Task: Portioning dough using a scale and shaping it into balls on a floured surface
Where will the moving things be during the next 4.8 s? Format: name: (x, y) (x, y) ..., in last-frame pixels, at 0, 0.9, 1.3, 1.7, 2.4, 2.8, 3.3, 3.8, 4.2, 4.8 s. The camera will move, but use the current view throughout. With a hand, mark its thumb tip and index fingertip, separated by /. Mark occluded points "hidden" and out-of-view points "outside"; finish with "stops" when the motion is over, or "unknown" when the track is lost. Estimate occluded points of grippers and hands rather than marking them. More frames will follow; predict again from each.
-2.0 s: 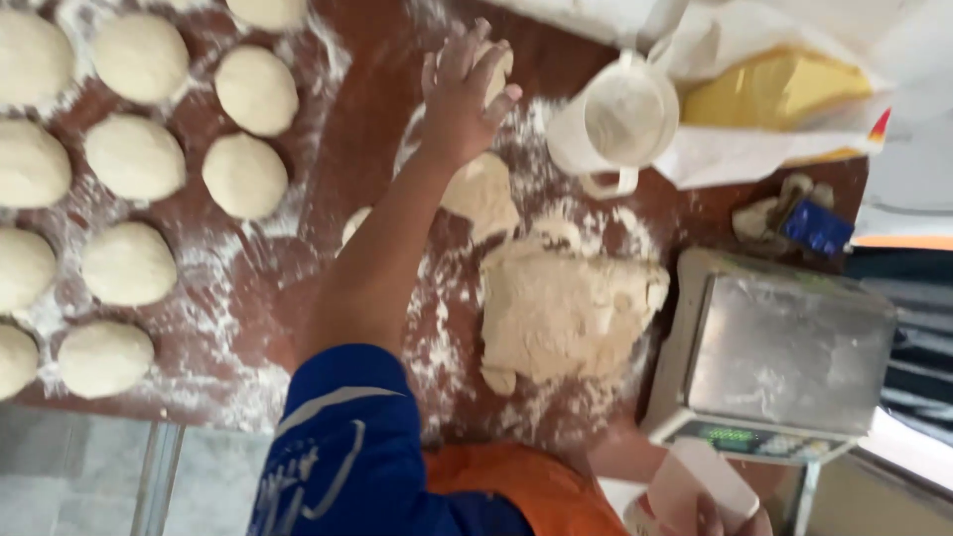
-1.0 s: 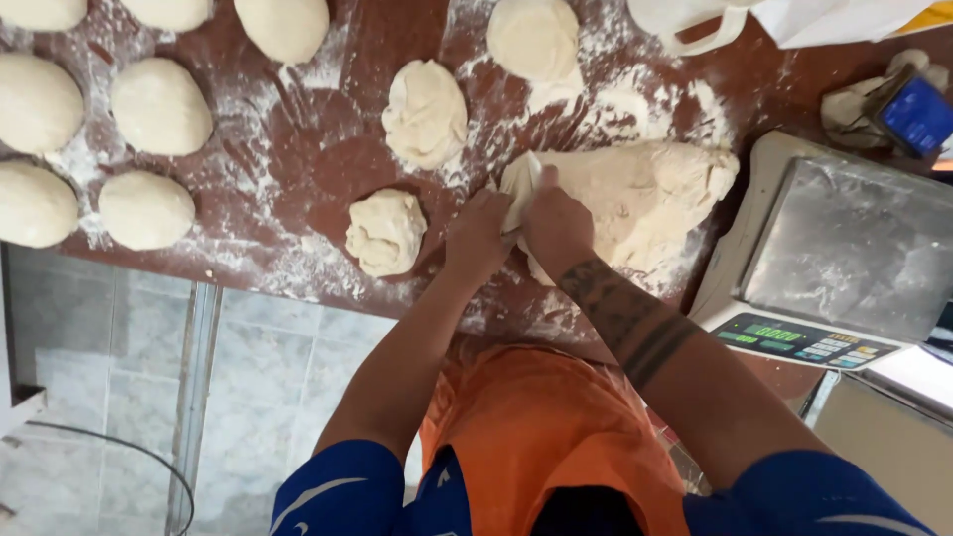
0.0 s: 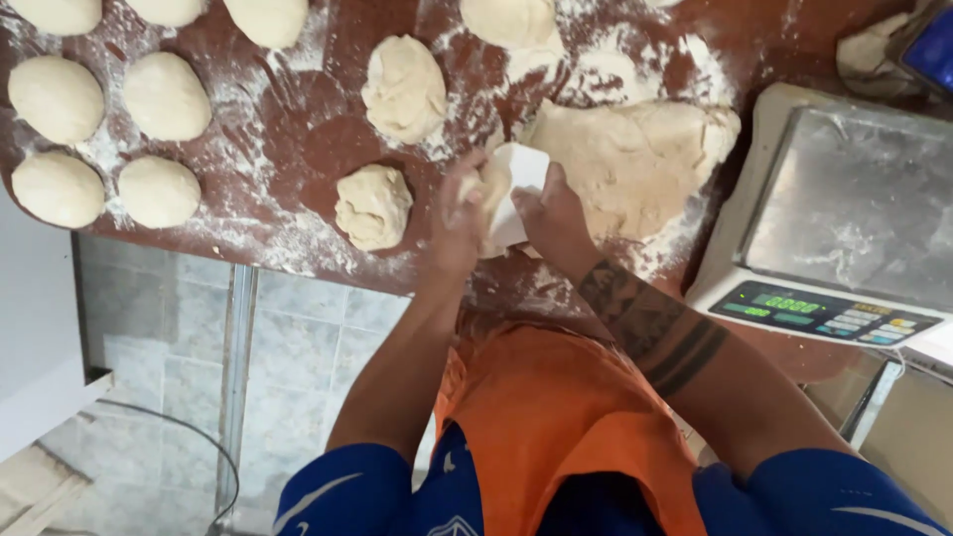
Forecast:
white plastic dough scraper: (517, 194) outside outside outside (823, 301) (767, 307) (521, 243) (559, 222) (735, 324) (864, 352)
oblong dough portion: (490, 186) (893, 204) stops
small dough piece: hidden hidden hidden hidden (500, 244) (508, 231) (497, 238) (474, 264) (621, 191) (876, 189)
left hand: (475, 193)/(476, 155) (769, 169)/(758, 156) (567, 320)/(556, 312) (562, 276)/(550, 244) (513, 260)/(498, 251) (541, 255)/(510, 220) (517, 252)/(499, 235) (471, 263)/(471, 260) (694, 222)/(660, 197) outside
right hand: (509, 195)/(534, 181) outside outside outside (823, 305)/(860, 298) (761, 317)/(795, 309) (544, 263)/(543, 238) (569, 226)/(578, 190) (749, 332)/(761, 327) (874, 362)/(880, 350)

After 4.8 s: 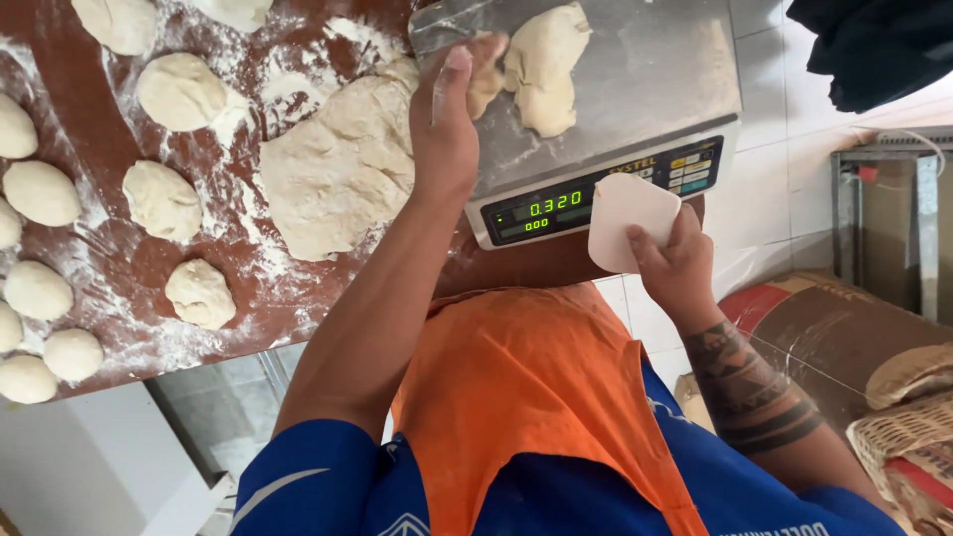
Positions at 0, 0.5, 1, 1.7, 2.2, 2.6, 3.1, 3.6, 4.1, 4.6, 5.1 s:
white plastic dough scraper: (633, 222) (623, 194) (657, 180) (659, 173) (525, 215) (379, 269) (277, 277) (452, 264) (622, 211) (650, 203) (556, 204)
oblong dough portion: (546, 67) (546, 67) (546, 67) (546, 67) (546, 67) (546, 67) (546, 67) (546, 67) (546, 67) (560, 4) (357, 269)
small dough piece: (484, 77) hidden hidden (516, 127) (516, 127) (516, 127) (516, 127) (516, 127) (516, 127) hidden hidden
tiny dough scrap: hidden hidden hidden hidden hidden hidden (307, 287) (290, 232) (471, 103) hidden hidden
left hand: (468, 53)/(494, 43) (415, 57)/(536, 32) (601, 100)/(679, 9) (437, 142)/(438, 106) (368, 269)/(361, 268) (310, 255)/(295, 249) (310, 280)/(308, 276) (313, 237)/(277, 208) (479, 119)/(472, 89) (567, 11)/outside (348, 245)/(373, 258)
right hand: (637, 230)/(658, 209) (628, 203)/(652, 183) (659, 191)/(684, 181) (665, 180)/(690, 169) (531, 223)/(561, 209) (377, 266)/(400, 250) (294, 278)/(290, 271) (457, 269)/(479, 247) (624, 210)/(652, 209) (659, 207)/(676, 190) (563, 206)/(577, 177)

